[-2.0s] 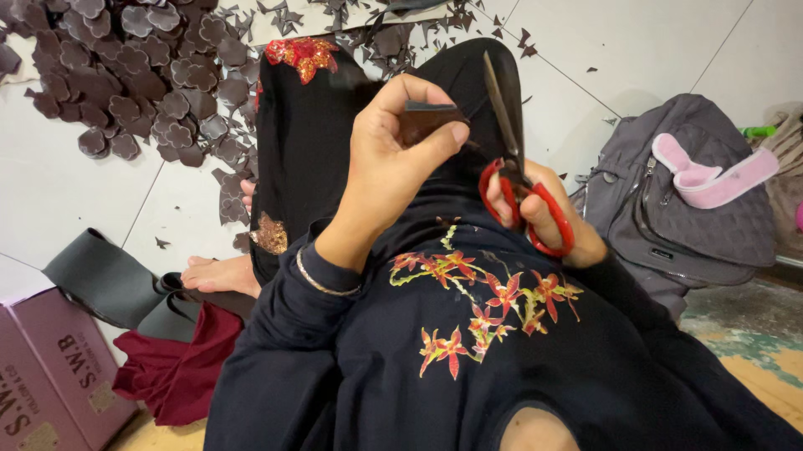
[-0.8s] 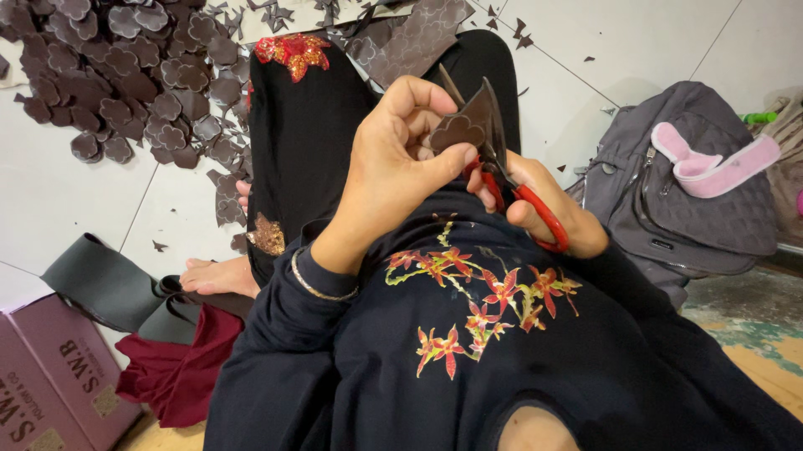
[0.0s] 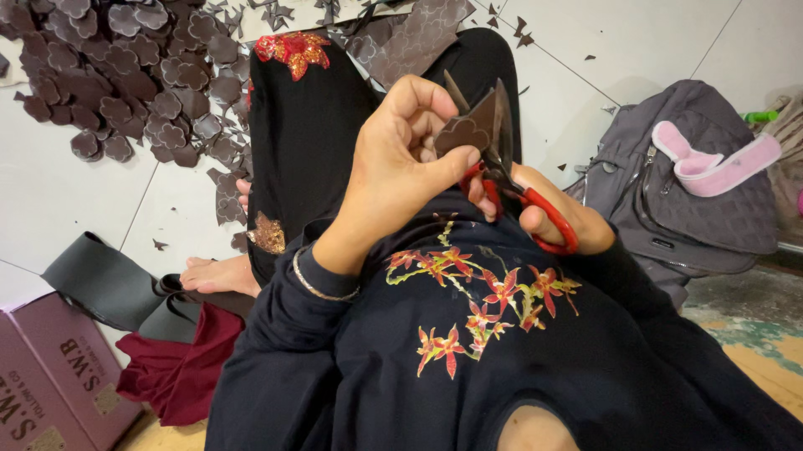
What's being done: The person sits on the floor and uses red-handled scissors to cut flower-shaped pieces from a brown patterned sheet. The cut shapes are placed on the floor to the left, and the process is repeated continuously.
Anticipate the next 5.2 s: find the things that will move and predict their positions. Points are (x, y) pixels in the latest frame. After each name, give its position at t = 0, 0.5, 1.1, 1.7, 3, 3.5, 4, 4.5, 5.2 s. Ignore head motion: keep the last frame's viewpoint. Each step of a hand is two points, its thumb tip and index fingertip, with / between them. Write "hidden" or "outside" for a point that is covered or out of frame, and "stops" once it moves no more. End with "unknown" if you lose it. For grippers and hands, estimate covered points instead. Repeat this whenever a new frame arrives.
small brown flower cutout: (465, 132) (465, 133) (466, 129) (460, 122) (449, 117) (447, 122) (438, 122) (437, 112) (442, 123)
left hand: (472, 150)/(448, 114) (473, 149)/(452, 116) (478, 146)/(458, 108) (475, 129)/(462, 113) (456, 121)/(443, 109) (458, 125)/(444, 115) (453, 125)/(440, 114) (453, 115)/(446, 107) (456, 126)/(445, 115)
right hand: (547, 220)/(476, 186) (550, 221)/(496, 203) (556, 216)/(480, 193) (537, 217)/(466, 177) (544, 219)/(471, 191) (538, 219)/(489, 200) (534, 220)/(494, 205) (528, 221)/(480, 181) (531, 223)/(486, 200)

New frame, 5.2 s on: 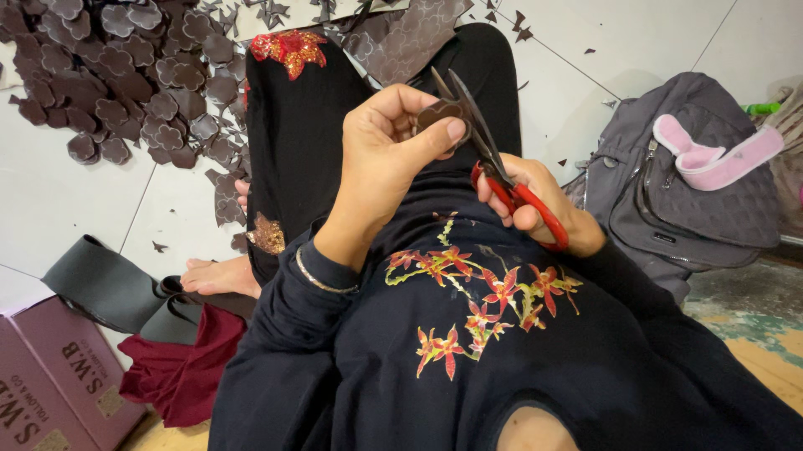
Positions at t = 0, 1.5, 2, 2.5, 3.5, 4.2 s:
red-handled scissors: (497, 170) (504, 163) (517, 133) (500, 134) (484, 155) (487, 168)
small brown flower cutout: (442, 120) (448, 118) (428, 85) (406, 65) (437, 98) (440, 111)
left hand: (456, 124)/(445, 112) (446, 119)/(438, 95) (402, 85)/(412, 68) (377, 69)/(390, 52) (433, 103)/(426, 74) (434, 115)/(434, 84)
right hand: (533, 220)/(487, 197) (537, 214)/(501, 192) (539, 174)/(490, 158) (514, 159)/(484, 159) (504, 194)/(467, 176) (523, 202)/(471, 196)

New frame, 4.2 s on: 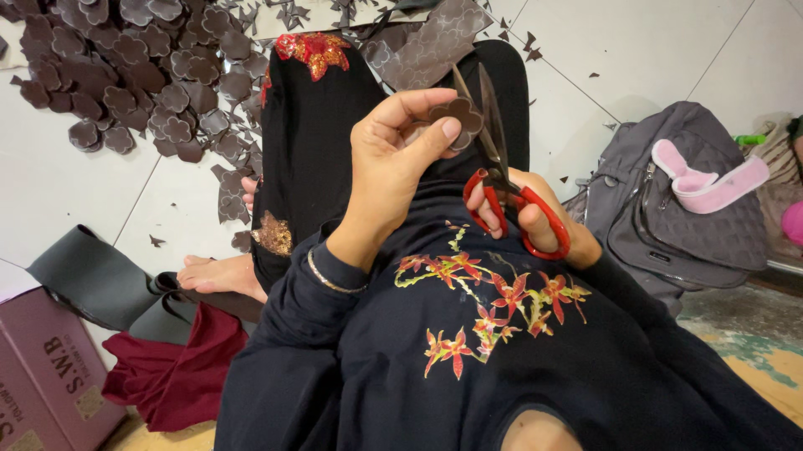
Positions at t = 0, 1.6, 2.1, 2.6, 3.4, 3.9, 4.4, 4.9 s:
red-handled scissors: (498, 179) (485, 169) (504, 150) (511, 133) (530, 114) (609, 98) (617, 79) (560, 122)
small brown flower cutout: (455, 121) (446, 114) (301, 55) hidden hidden hidden hidden hidden
brown flower-patterned sheet: (433, 43) (433, 43) (433, 43) (433, 43) (498, 80) (548, 75) (534, 67) (437, 49)
left hand: (451, 125)/(451, 95) (451, 126)/(441, 101) (303, 51)/(282, 36) (362, 37)/(341, 24) (479, 121)/(498, 97) (448, 80)/(447, 66) (450, 99)/(481, 87) (442, 83)/(445, 47)
right hand: (536, 213)/(478, 206) (508, 204)/(468, 195) (520, 180)/(479, 175) (507, 151)/(488, 160) (502, 114)/(497, 107) (555, 107)/(568, 91) (573, 108)/(598, 73) (542, 138)/(536, 133)

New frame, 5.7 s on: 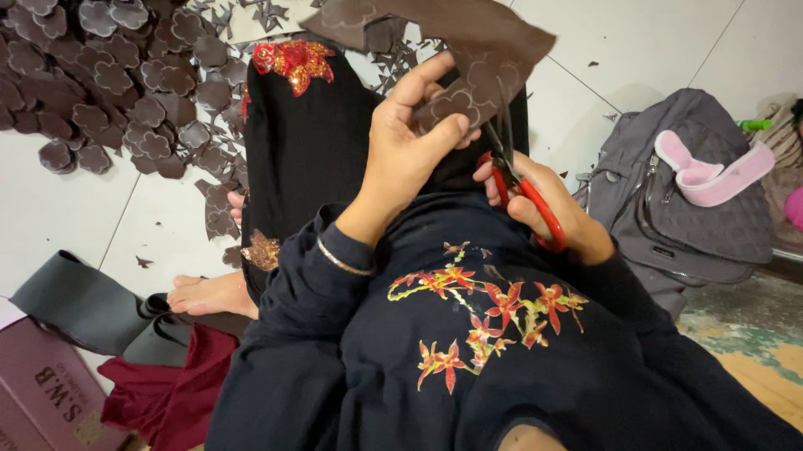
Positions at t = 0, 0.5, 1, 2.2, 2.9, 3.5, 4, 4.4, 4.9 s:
red-handled scissors: (507, 169) (508, 180) (514, 176) (576, 124) (508, 160) (502, 161) (504, 162) (507, 166) (521, 170)
brown flower-patterned sheet: (470, 44) (493, 59) (457, 84) (493, 142) (465, 119) (469, 124) (472, 127) (475, 128) (474, 139)
left hand: (462, 119)/(451, 57) (473, 145)/(465, 64) (437, 114)/(436, 56) (481, 125)/(489, 137) (452, 91)/(454, 102) (459, 96)/(458, 106) (464, 100)/(467, 109) (465, 104)/(468, 113) (465, 109)/(468, 117)
right hand: (516, 206)/(482, 177) (525, 224)/(482, 187) (519, 224)/(502, 195) (514, 146)/(538, 124) (506, 193)/(481, 172) (507, 201)/(478, 180) (523, 205)/(488, 192) (526, 202)/(490, 195) (537, 205)/(510, 199)

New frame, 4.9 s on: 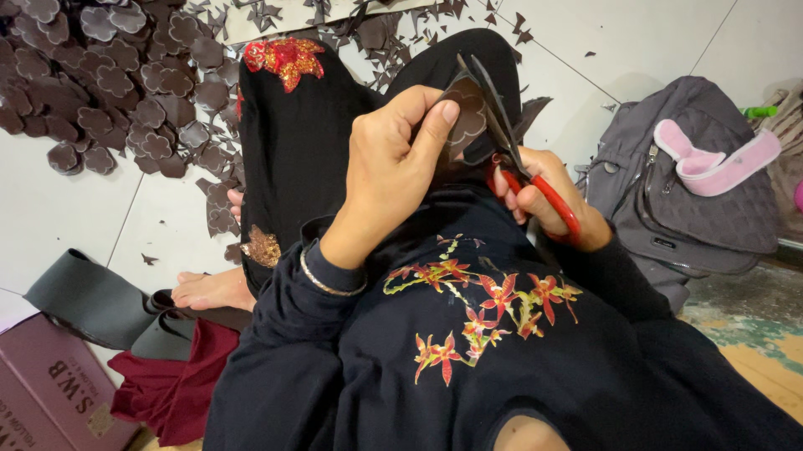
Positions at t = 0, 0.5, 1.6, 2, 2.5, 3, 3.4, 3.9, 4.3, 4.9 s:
red-handled scissors: (514, 163) (524, 161) (527, 165) (532, 171) (527, 172) (525, 172) (520, 171) (516, 172) (543, 137) (560, 124)
brown flower-patterned sheet: (462, 132) (460, 138) (460, 150) (459, 158) (460, 160) (456, 159) (456, 160) (459, 163) (446, 138) (492, 107)
left hand: (452, 102)/(457, 111) (450, 111)/(447, 117) (457, 121)/(455, 124) (457, 130)/(454, 134) (460, 132)/(456, 135) (455, 129)/(452, 130) (455, 129)/(451, 131) (463, 137)/(457, 138) (443, 94)/(457, 98) (441, 99)/(427, 49)
right hand: (529, 197)/(506, 192) (547, 206)/(515, 187) (551, 207)/(531, 198) (554, 215)/(544, 200) (556, 214)/(536, 203) (547, 210)/(536, 204) (541, 213)/(524, 206) (542, 208)/(531, 209) (557, 187)/(509, 163) (545, 141)/(511, 134)

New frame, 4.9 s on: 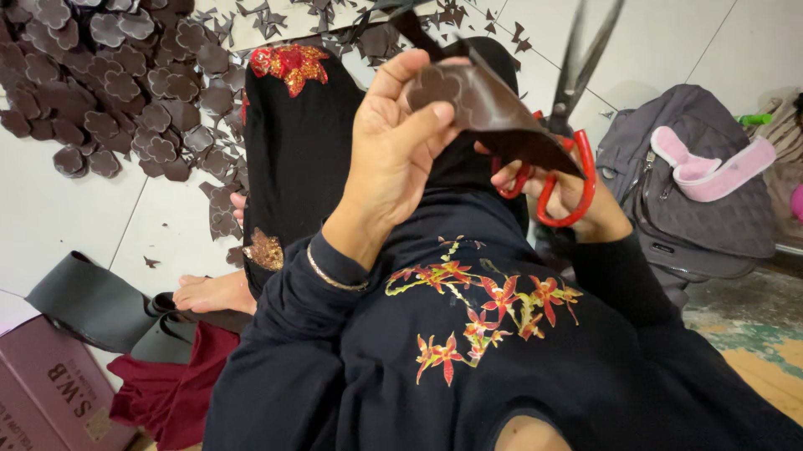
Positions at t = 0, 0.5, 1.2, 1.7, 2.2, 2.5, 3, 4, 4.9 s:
red-handled scissors: (558, 130) (735, 47) (573, 134) (533, 171) (512, 183) (515, 187) (519, 193) (520, 194) (510, 189)
brown flower-patterned sheet: (492, 113) (553, 122) (443, 43) (416, 32) (467, 53) (471, 56) (472, 59) (481, 60) (487, 61)
left hand: (442, 105)/(428, 56) (472, 172)/(491, 152) (458, 123)/(454, 72) (439, 115)/(431, 62) (469, 151)/(448, 132) (472, 156)/(452, 130) (477, 159)/(451, 137) (478, 164)/(465, 123) (481, 168)/(479, 105)
right hand: (544, 146)/(510, 140) (653, 69)/(671, 36) (598, 167)/(514, 149) (550, 222)/(507, 184) (541, 237)/(486, 198) (549, 235)/(494, 210) (562, 233)/(514, 223) (567, 229)/(515, 226) (554, 227)/(509, 225)

